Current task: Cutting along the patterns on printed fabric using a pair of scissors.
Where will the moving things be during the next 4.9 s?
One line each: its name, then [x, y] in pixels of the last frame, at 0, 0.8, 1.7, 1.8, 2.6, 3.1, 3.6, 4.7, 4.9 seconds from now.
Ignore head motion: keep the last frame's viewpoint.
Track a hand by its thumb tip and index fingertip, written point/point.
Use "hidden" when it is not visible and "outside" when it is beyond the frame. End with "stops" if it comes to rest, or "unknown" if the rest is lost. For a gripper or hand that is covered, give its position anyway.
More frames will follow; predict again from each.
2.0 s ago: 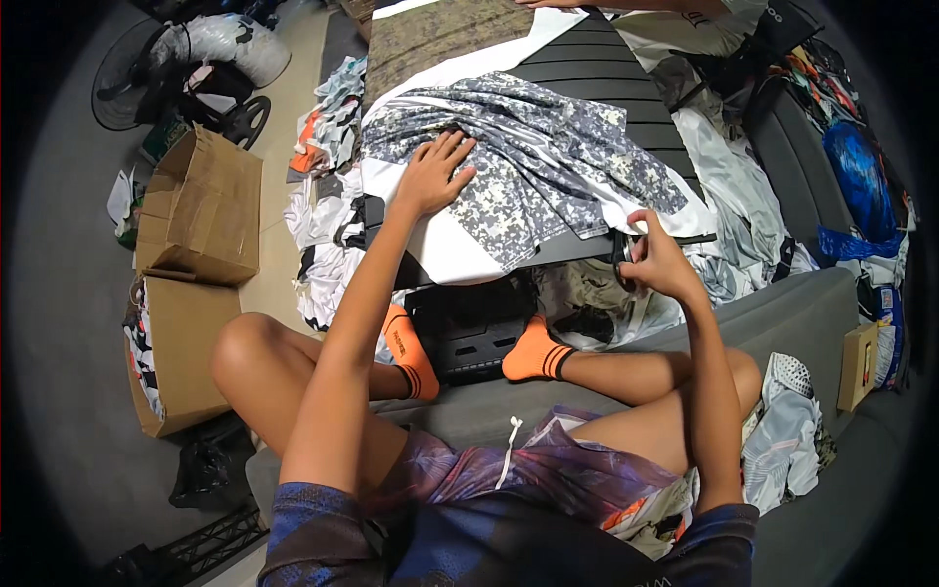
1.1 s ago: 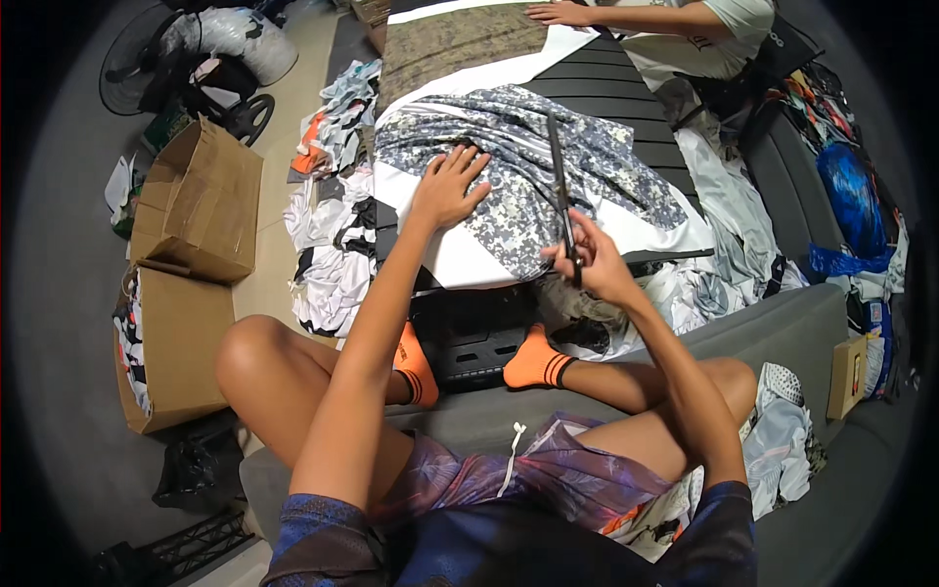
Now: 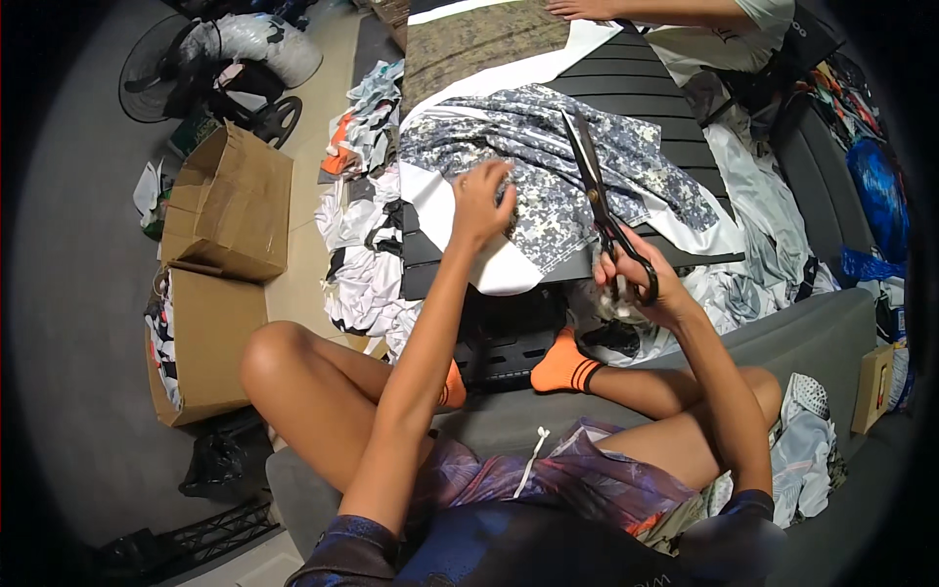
large black-handled scissors: [600, 210] [610, 320] [597, 323] [599, 322] [586, 317] stops
left hand: [511, 187]/[505, 161] [525, 188]/[519, 159] [531, 260]/[545, 225] [527, 262]/[541, 226] [533, 272]/[549, 228] [535, 270]/[549, 225] unknown
right hand: [617, 260]/[593, 233] [616, 356]/[604, 342] [603, 355]/[606, 354] [604, 356]/[610, 356] [588, 356]/[601, 355] stops

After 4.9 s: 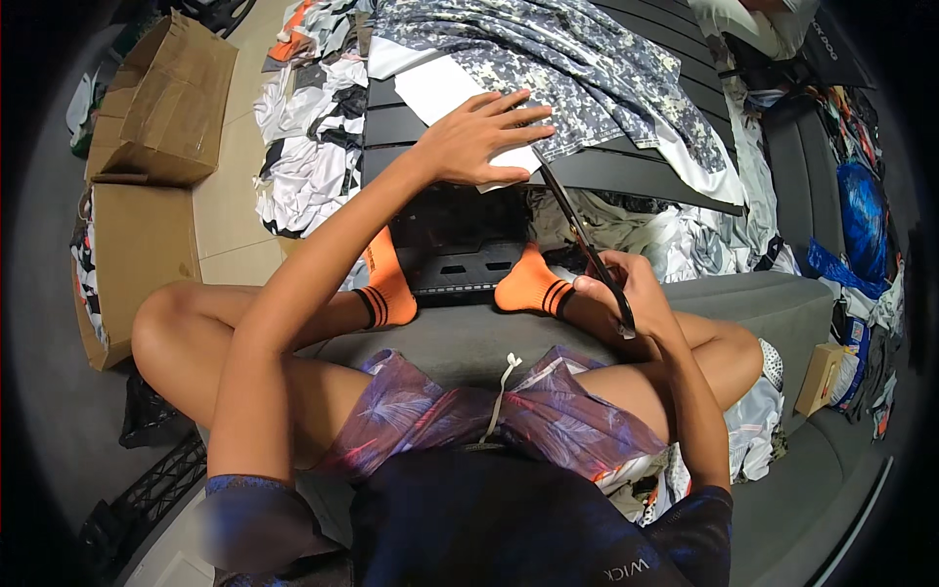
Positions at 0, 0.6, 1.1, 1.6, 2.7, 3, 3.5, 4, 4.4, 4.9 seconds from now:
large black-handled scissors: [582, 239] [585, 240] [585, 238] [586, 234] [653, 169] [671, 167] [647, 166] [645, 173] [665, 177] [640, 188]
right hand: [576, 283]/[596, 288] [591, 280]/[599, 286] [589, 279]/[597, 286] [588, 277]/[598, 283] [635, 202]/[641, 210] [645, 189]/[660, 207] [625, 196]/[645, 198] [627, 217]/[644, 215] [640, 213]/[654, 213] [625, 223]/[637, 224]

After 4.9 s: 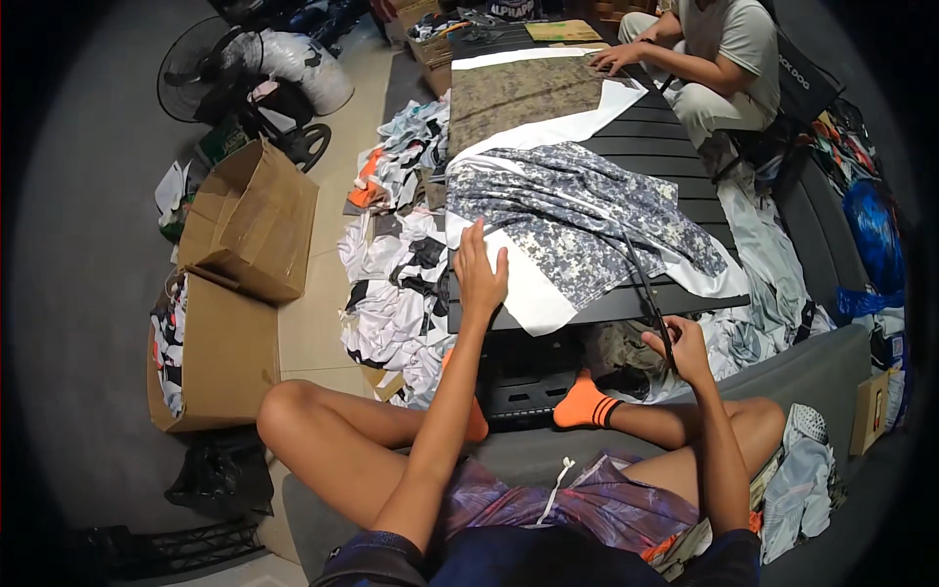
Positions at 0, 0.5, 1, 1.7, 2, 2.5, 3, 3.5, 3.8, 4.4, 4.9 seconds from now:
large black-handled scissors: [653, 305] [640, 301] [675, 284] [678, 285] [659, 293] [680, 283] [688, 277] [686, 275] [662, 291] [654, 298] [671, 291]
blue-gray camouflage fabric with white border: [572, 220] [570, 215] [576, 228] [633, 225] [629, 216] [625, 220] [621, 221] [619, 218] [617, 219] stops
left hand: [501, 249]/[478, 220] [497, 245]/[477, 220] [559, 197]/[543, 175] [635, 239]/[638, 215] [633, 217]/[627, 187] [599, 213]/[599, 189] [688, 243]/[693, 213] [589, 217]/[586, 204] [573, 195]/[569, 179] [558, 166]/[550, 151] [574, 203]/[557, 184]
right hand: [644, 337]/[655, 335] [642, 343]/[656, 336] [666, 326]/[681, 317] [667, 317]/[677, 320] [651, 327]/[656, 332] [666, 305]/[663, 313] [676, 304]/[672, 311] [676, 299]/[673, 307] [653, 313]/[655, 322] [646, 327]/[654, 338] [663, 318]/[668, 329]

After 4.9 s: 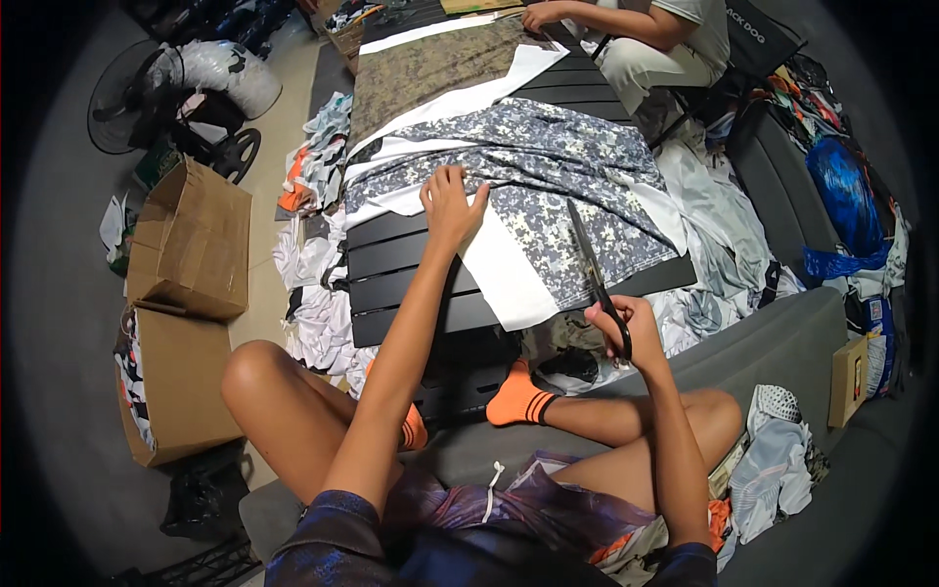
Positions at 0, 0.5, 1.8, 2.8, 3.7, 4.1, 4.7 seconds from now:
large black-handled scissors: [594, 279] [620, 260] [548, 320] [546, 381] [542, 373] [533, 360] [540, 361]
blue-gray camouflage fabric with white border: [531, 195] [538, 194] [522, 196] hidden [520, 199] [515, 202] [514, 206]
left hand: [482, 186]/[462, 167] [426, 175]/[419, 156] [491, 234]/[489, 200] unknown
right hand: [586, 312]/[594, 322] [605, 297]/[620, 301] [550, 350]/[561, 366] [550, 412]/[553, 426] [531, 403]/[545, 406] [532, 400]/[543, 405] [532, 399]/[544, 398]

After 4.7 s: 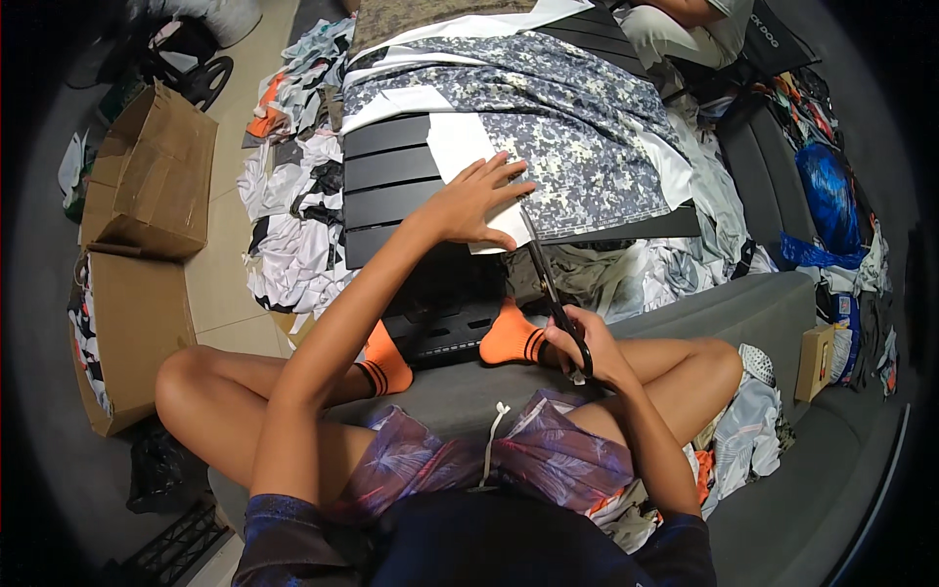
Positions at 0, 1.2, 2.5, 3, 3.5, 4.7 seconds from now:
right hand: [544, 332]/[552, 334] [551, 334]/[563, 335] [551, 335]/[570, 339] [552, 337]/[572, 343] [559, 339]/[568, 342] [549, 328]/[567, 334]

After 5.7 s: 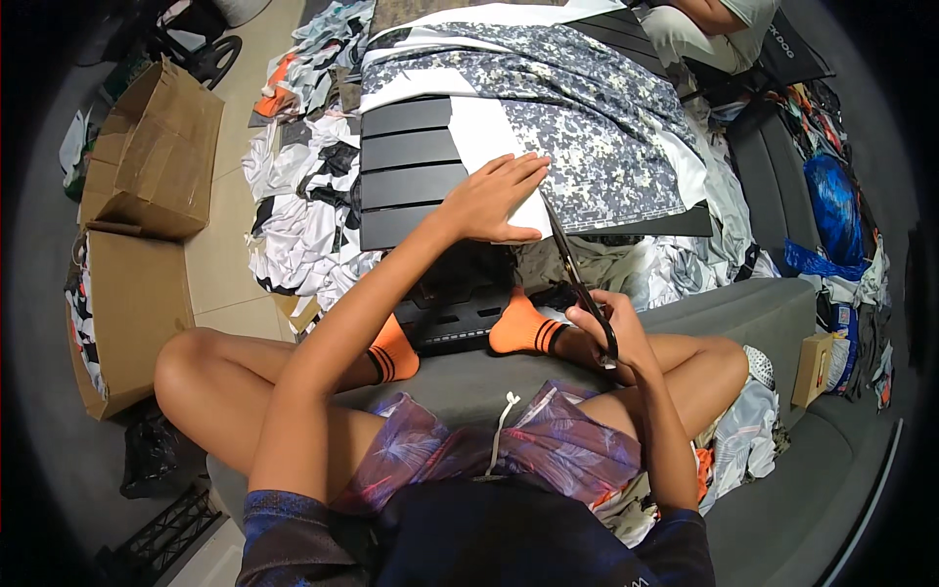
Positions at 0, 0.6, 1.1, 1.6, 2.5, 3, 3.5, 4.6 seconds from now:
large black-handled scissors: [571, 269] [569, 266] [568, 263] [571, 263] [569, 256] [569, 257] [568, 251] [566, 248]
left hand: [539, 234]/[544, 166] [539, 213]/[541, 149] [540, 217]/[533, 150] unknown
right hand: [569, 311]/[582, 321] [568, 312]/[579, 323] [563, 304]/[578, 315] [565, 304]/[581, 313] [564, 295]/[578, 303] [567, 295]/[581, 309] [563, 288]/[578, 301] [561, 288]/[576, 301]

